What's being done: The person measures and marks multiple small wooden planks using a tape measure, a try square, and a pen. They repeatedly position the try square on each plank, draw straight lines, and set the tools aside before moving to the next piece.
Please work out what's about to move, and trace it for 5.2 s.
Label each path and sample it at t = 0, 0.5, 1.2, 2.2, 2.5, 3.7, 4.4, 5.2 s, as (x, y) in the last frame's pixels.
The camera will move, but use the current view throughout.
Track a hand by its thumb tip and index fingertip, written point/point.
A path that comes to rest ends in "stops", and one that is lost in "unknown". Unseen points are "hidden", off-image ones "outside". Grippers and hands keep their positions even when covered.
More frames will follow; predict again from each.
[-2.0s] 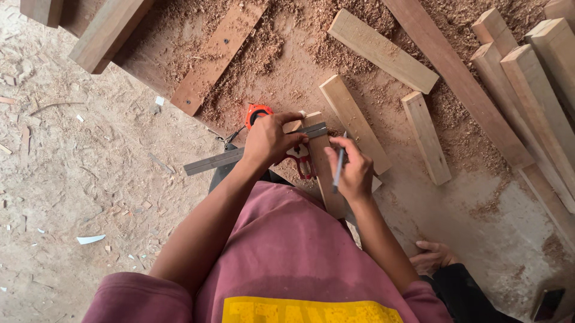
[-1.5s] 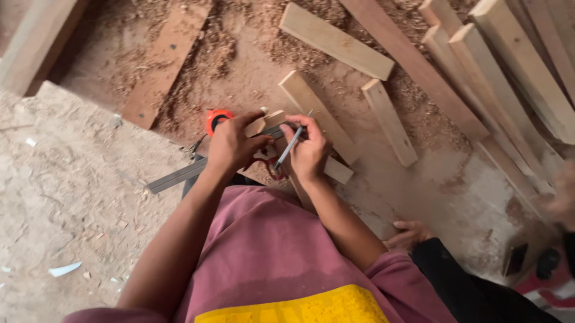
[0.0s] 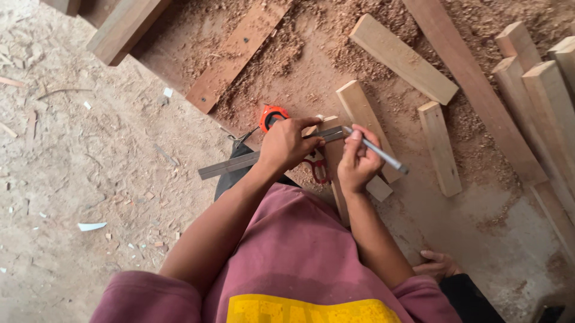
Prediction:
gray pen: (377, 151) (349, 152) (344, 158) (373, 137) (370, 138) (388, 142) (362, 116) (395, 111)
right hand: (355, 132)/(357, 124) (340, 133)/(340, 124) (339, 137)/(338, 131) (347, 128)/(346, 128) (372, 127)/(371, 120) (378, 130)/(370, 113) (343, 114)/(336, 126) (378, 105)/(368, 116)

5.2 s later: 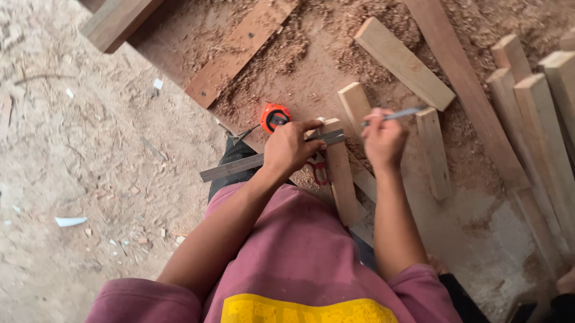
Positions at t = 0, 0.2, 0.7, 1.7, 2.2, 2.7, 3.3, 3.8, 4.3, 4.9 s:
metal try square with red handle: (284, 153) (281, 152) (219, 169) (236, 143) (249, 30) (248, 29) (248, 29) (248, 29) (248, 28) (242, 22)
gray pen: (394, 115) (399, 170) (426, 162) (374, 160) (375, 161) (384, 181) (347, 196) (337, 199) (325, 177) (384, 137)
orange tape measure: (276, 118) (276, 118) (276, 118) (276, 118) (276, 118) (278, 122) (332, 186) (328, 182) (332, 175) (341, 181)
short pale wooden plank: (341, 172) (341, 173) (429, 123) (429, 77) stops
short tan wooden plank: (364, 128) (364, 128) (364, 128) (376, 112) (366, 130) (369, 136) (372, 138) (372, 138) (372, 138) (364, 129)
left hand: (322, 145)/(318, 123) (320, 146)/(317, 112) (256, 160)/(249, 129) (271, 132)/(265, 107) (289, 14)/outside (279, 129)/(284, 92) (322, 207)/(329, 147) (309, 178)/(314, 179) (271, 60)/outside (257, 27)/(243, 1)
right hand: (377, 108)/(367, 118) (388, 151)/(385, 145) (416, 153)/(436, 148) (366, 143)/(380, 144) (368, 145)/(383, 146) (371, 171)/(395, 168) (326, 179)/(336, 173) (325, 177)/(335, 175) (321, 168)/(337, 155) (385, 117)/(411, 148)

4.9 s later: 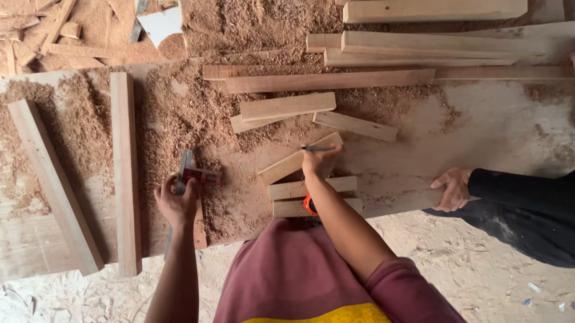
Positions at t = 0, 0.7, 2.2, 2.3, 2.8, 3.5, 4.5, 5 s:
metal try square with red handle: (182, 187) (226, 179) (241, 196) (241, 197) (239, 199) (236, 198) (239, 187) (241, 186)
gray pen: (317, 148) (329, 157) (336, 186) (335, 183) (330, 179) (327, 179) (327, 169) (324, 170)
short tan wooden plank: (300, 159) (315, 166) (313, 206) (314, 207) (312, 207) stops
left hand: (192, 179)/(175, 176) (241, 170)/(241, 153) (272, 183)/(276, 165) (275, 183)/(278, 166) (274, 186)/(277, 168) (268, 185)/(274, 167) (264, 175)/(269, 160) (261, 172)/(269, 161)
right hand: (303, 139)/(339, 135) (308, 146)/(322, 144) (302, 177)/(319, 173) (300, 175)/(317, 173) (295, 169)/(312, 169) (292, 167)/(310, 172) (299, 164)/(306, 165) (298, 165)/(306, 167)

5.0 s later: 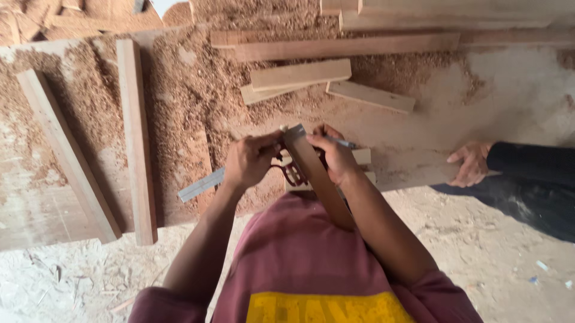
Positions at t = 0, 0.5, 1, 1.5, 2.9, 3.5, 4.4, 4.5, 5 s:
metal try square with red handle: (253, 157) (251, 158) (252, 156) (232, 149) (206, 167) stops
gray pen: (338, 142) (337, 143) (331, 142) (319, 123) (343, 190) (352, 166) (375, 146) (381, 140) (385, 131)
orange tape measure: hidden hidden hidden (328, 178) (322, 168) (343, 157) (374, 144) (380, 138) (383, 129)
short tan wooden plank: (320, 179) (319, 179) (318, 175) (322, 152) (324, 123) stops
left hand: (272, 143)/(281, 132) (270, 144)/(279, 136) (269, 142)/(274, 135) (231, 148)/(227, 132) (304, 171)/(299, 155) (297, 165)/(284, 146) (251, 133)/(236, 127) (260, 131)/(243, 123) (263, 130)/(254, 125)
right hand: (311, 137)/(318, 138) (309, 139)/(318, 140) (302, 139)/(315, 136) (298, 123)/(309, 119) (325, 181)/(341, 173) (342, 164)/(346, 150) (371, 143)/(365, 135) (377, 139)/(374, 131) (378, 131)/(374, 121)

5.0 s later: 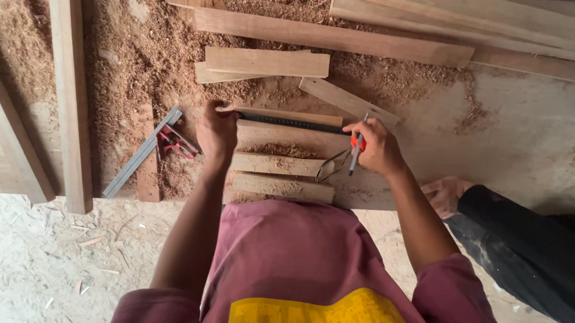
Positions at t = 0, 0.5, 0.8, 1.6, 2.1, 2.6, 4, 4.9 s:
gray pen: (358, 145) (356, 124) (353, 119) (331, 137) (322, 134) (326, 132) (339, 129) (332, 139)
orange tape measure: (358, 141) (359, 120) (359, 119) hidden hidden hidden (341, 126) (336, 126)
short tan wooden plank: (287, 125) (287, 125) (287, 125) (263, 133) (259, 132) (260, 132) (263, 133) (266, 133)
left hand: (230, 112)/(221, 105) (240, 120)/(229, 110) (251, 125)/(234, 95) (235, 140)/(246, 129) (210, 154)/(204, 168) (295, 134)/(289, 127) (301, 134)/(287, 130) (301, 134)/(286, 126)
right hand: (351, 143)/(349, 131) (346, 123)/(357, 115) (342, 119)/(357, 112) (318, 138)/(333, 131) (310, 137)/(327, 130) (315, 135)/(331, 125) (325, 130)/(337, 122) (323, 136)/(336, 132)

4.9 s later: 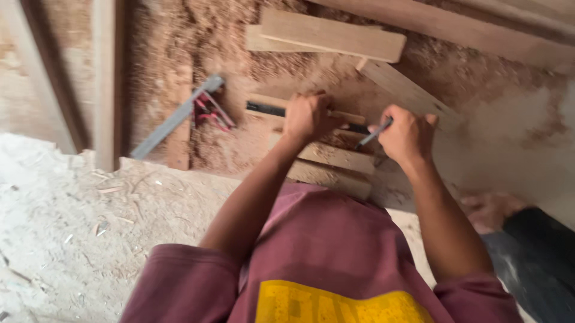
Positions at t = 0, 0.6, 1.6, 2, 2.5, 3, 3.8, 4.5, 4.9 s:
gray pen: (377, 131) (408, 124) (366, 122) (379, 142) (410, 134) (404, 115) (396, 109) stops
orange tape measure: (390, 119) (386, 118) (370, 117) (382, 132) (375, 141) stops
right hand: (368, 126)/(384, 124) (391, 108)/(405, 108) (351, 115)/(365, 105) (367, 127)/(377, 127) (372, 117)/(373, 113) (368, 119)/(374, 116) (363, 121)/(370, 120) stops

